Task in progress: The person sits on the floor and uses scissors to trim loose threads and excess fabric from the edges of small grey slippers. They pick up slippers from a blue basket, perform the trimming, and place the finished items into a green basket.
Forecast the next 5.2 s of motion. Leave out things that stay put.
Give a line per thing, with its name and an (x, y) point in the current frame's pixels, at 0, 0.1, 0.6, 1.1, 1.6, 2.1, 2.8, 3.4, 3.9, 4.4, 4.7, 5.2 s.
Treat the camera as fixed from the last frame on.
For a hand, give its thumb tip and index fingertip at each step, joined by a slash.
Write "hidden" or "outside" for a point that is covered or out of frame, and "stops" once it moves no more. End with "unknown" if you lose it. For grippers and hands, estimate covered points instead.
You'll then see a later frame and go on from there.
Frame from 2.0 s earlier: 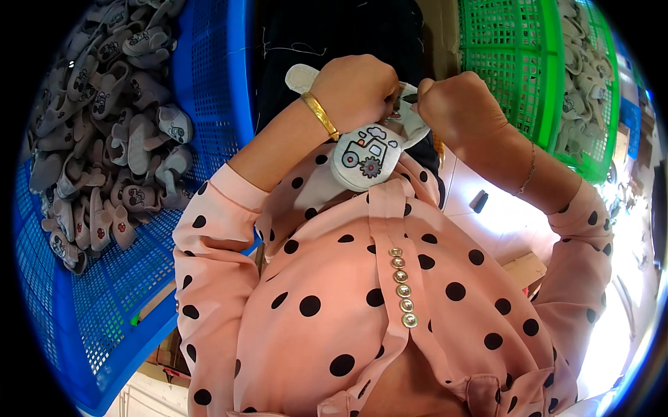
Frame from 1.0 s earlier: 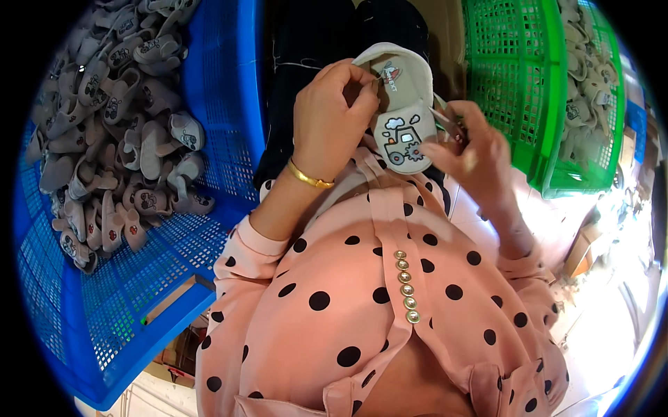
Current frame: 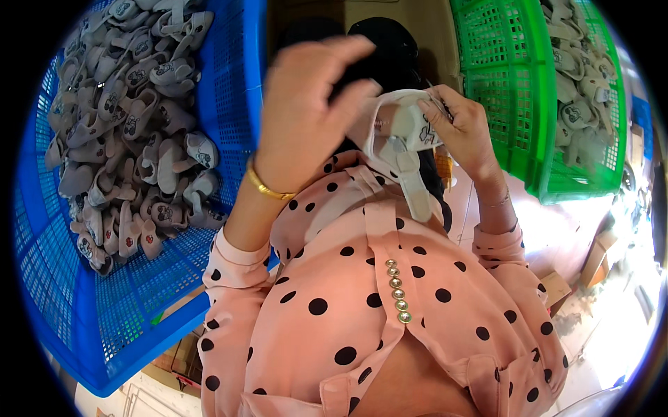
small grey slipper with tractor design: (402, 133) (395, 151) (367, 199) (369, 195) (366, 194) (369, 195) (366, 196) (361, 195) stops
small metal thread scissors: (440, 103) (424, 115) (399, 151) (396, 163) (388, 161) (404, 132) (391, 153) (386, 157) (387, 160) (407, 123) (393, 155) (381, 156)
left hand: (365, 82)/(361, 48) (382, 127)/(382, 107) (360, 169)/(367, 165) (354, 165)/(365, 158) (352, 165)/(363, 157) (352, 167)/(363, 159) (352, 167)/(362, 160) (345, 160)/(357, 157) stops
right hand: (420, 106)/(428, 101) (407, 122)/(413, 116) (379, 160)/(378, 166) (387, 174)/(418, 166) (382, 172)/(413, 168) (392, 153)/(402, 146) (377, 168)/(384, 161) (375, 170)/(407, 159) (374, 171)/(408, 164) (403, 130)/(405, 151) (387, 167)/(412, 161) (375, 166)/(398, 162)

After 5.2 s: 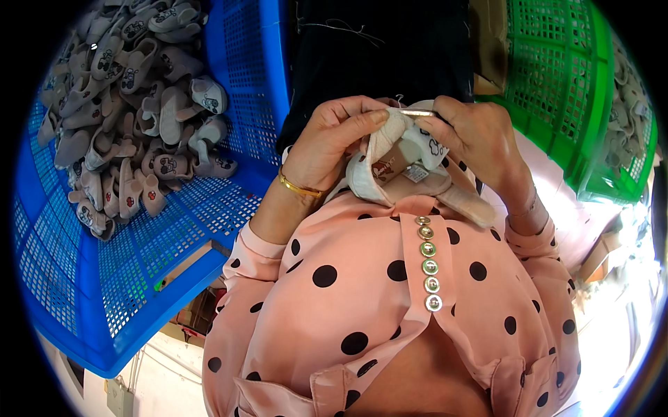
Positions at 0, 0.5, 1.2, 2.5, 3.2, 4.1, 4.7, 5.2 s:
small grey slipper with tractor design: (398, 154) (397, 158) (417, 99) (430, 47) (398, 151) (399, 165) (401, 167) (410, 149)
small metal thread scissors: (424, 113) (423, 117) (483, 78) (543, 104) (442, 91) (429, 120) (431, 120) (462, 86)
left hand: (384, 112)/(397, 109) (379, 116)/(393, 116) (379, 109)/(389, 91) (373, 93)/(380, 77) (393, 122)/(390, 110) (404, 132)/(408, 119) (402, 138)/(408, 123) (403, 131)/(402, 111)
right hand: (418, 124)/(441, 122) (420, 135)/(428, 120) (452, 84)/(460, 73) (507, 78)/(513, 45) (409, 97)/(427, 104) (424, 135)/(465, 134) (432, 138)/(469, 134) (428, 92)/(423, 85)

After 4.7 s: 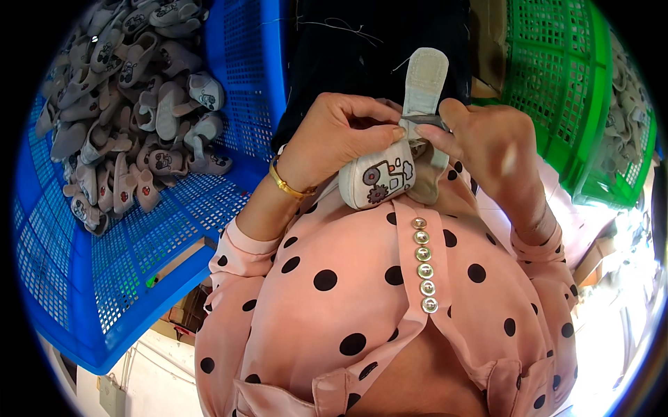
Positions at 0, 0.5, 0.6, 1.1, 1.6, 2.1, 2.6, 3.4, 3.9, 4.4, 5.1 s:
small grey slipper with tractor design: (397, 167) (407, 149) (411, 148) (408, 141) (409, 133) (403, 130) (411, 123) (407, 117) (400, 113) (400, 109) (400, 125)
small metal thread scissors: (428, 120) (460, 87) (457, 86) (456, 83) (454, 86) (461, 76) (439, 66) (414, 53) (436, 30) (449, 20) (435, 70)
left hand: (399, 137)/(405, 123) (400, 131)/(400, 111) (404, 121)/(398, 96) (397, 110)/(396, 105) (407, 85)/(405, 76) (374, 57)/(365, 41) (400, 58)/(394, 59) (387, 57)/(383, 60) (375, 47)/(367, 26) (374, 30)/(360, 8) (388, 52)/(391, 64)
right hand: (429, 138)/(466, 135) (427, 92)/(421, 85) (426, 89)/(421, 85) (432, 84)/(414, 87) (431, 84)/(416, 90) (437, 80)/(423, 89) (426, 77)/(466, 78) (418, 65)/(450, 60) (412, 35)/(427, 43) (427, 29)/(430, 48) (425, 84)/(469, 87)

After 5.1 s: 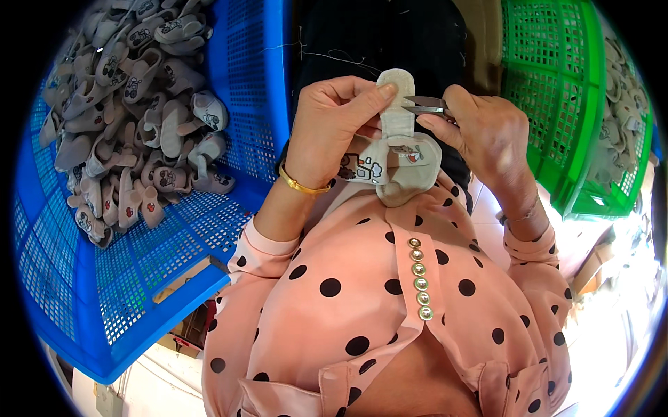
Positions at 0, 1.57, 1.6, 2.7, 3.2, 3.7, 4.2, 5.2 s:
small grey slipper with tractor design: (397, 160) (406, 72) (408, 72) (423, 161) (420, 160) (398, 152) (407, 158) (401, 159)
small metal thread scissors: (430, 105) (475, 90) (482, 91) (467, 106) (451, 114) (450, 97) (452, 98) (440, 120)
left hand: (387, 89)/(389, 100) (432, 134)/(438, 116) (434, 133)/(439, 116) (420, 113)/(416, 109) (420, 112)/(419, 110) (341, 70)/(330, 47) (390, 97)/(391, 90) (399, 108)/(397, 122)
right hand: (421, 119)/(463, 120) (448, 113)/(450, 113) (455, 110)/(449, 112) (458, 118)/(476, 124) (449, 131)/(486, 134) (432, 105)/(439, 120) (431, 109)/(436, 125) (434, 133)/(475, 135)

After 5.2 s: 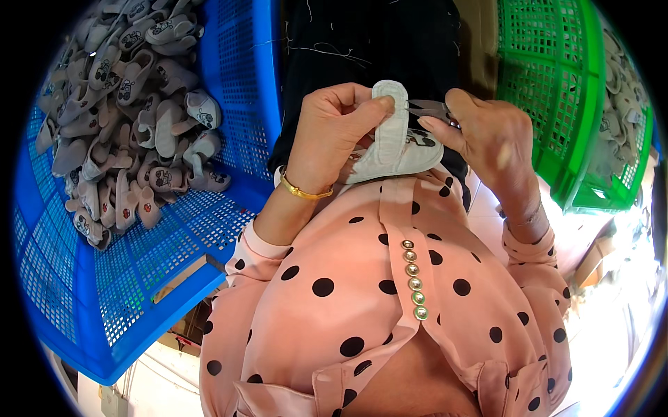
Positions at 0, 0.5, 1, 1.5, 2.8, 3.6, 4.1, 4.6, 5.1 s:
small grey slipper with tractor design: (392, 151) (395, 153) (394, 153) (382, 144) (389, 146) (389, 149) (395, 144) (390, 118) (390, 139)
small metal thread scissors: (433, 111) (429, 115) (452, 59) (404, 102) (417, 127) (413, 129) (424, 91) (504, 93) (437, 133)
left hand: (390, 99)/(388, 113) (391, 104)/(390, 114) (389, 106)/(387, 115) (372, 88)/(378, 88) (383, 126)/(391, 123) (379, 124)/(387, 120) (386, 121)/(396, 125) (366, 77)/(374, 95) (385, 114)/(387, 108)
right hand: (426, 124)/(470, 125) (426, 126)/(464, 130) (439, 81)/(458, 68) (385, 112)/(391, 124) (414, 137)/(446, 128) (412, 138)/(443, 133) (425, 105)/(437, 91) (470, 78)/(484, 69) (425, 150)/(454, 123)

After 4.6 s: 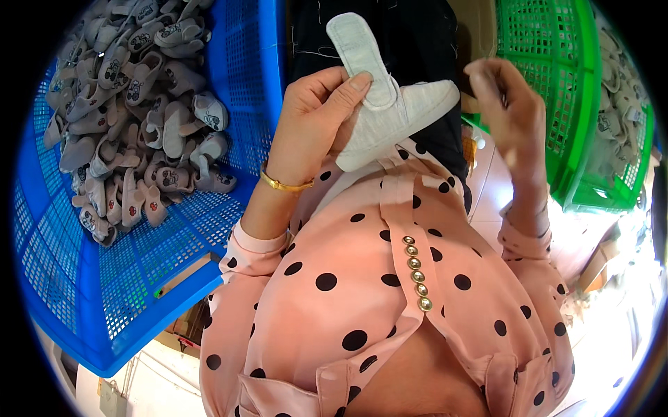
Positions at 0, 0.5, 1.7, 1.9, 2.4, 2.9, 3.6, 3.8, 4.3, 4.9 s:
small grey slipper with tractor design: (388, 117) (390, 139) (390, 143) (390, 141) (392, 141) (393, 142) (394, 136) (394, 134) (390, 142) (398, 104)
small metal thread scissors: (499, 92) (435, 132) (428, 135) (436, 139) (426, 140) (424, 140) (400, 153) (480, 99) (403, 112) (488, 83)
left hand: (366, 78)/(373, 96) (385, 114)/(387, 109) (389, 131)/(392, 114) (388, 130)/(388, 112) (394, 133)/(391, 111) (392, 131)/(393, 111) (390, 124)/(393, 110) (387, 124)/(389, 109) (385, 119)/(393, 118) (382, 101)/(390, 95)
right hand: (465, 78)/(479, 69) (424, 148)/(451, 122) (415, 149)/(435, 144) (427, 152)/(453, 141) (428, 154)/(460, 148) (430, 155)/(465, 144) (411, 153)/(411, 137) (452, 120)/(456, 105) (407, 125)/(415, 105) (460, 86)/(474, 71)

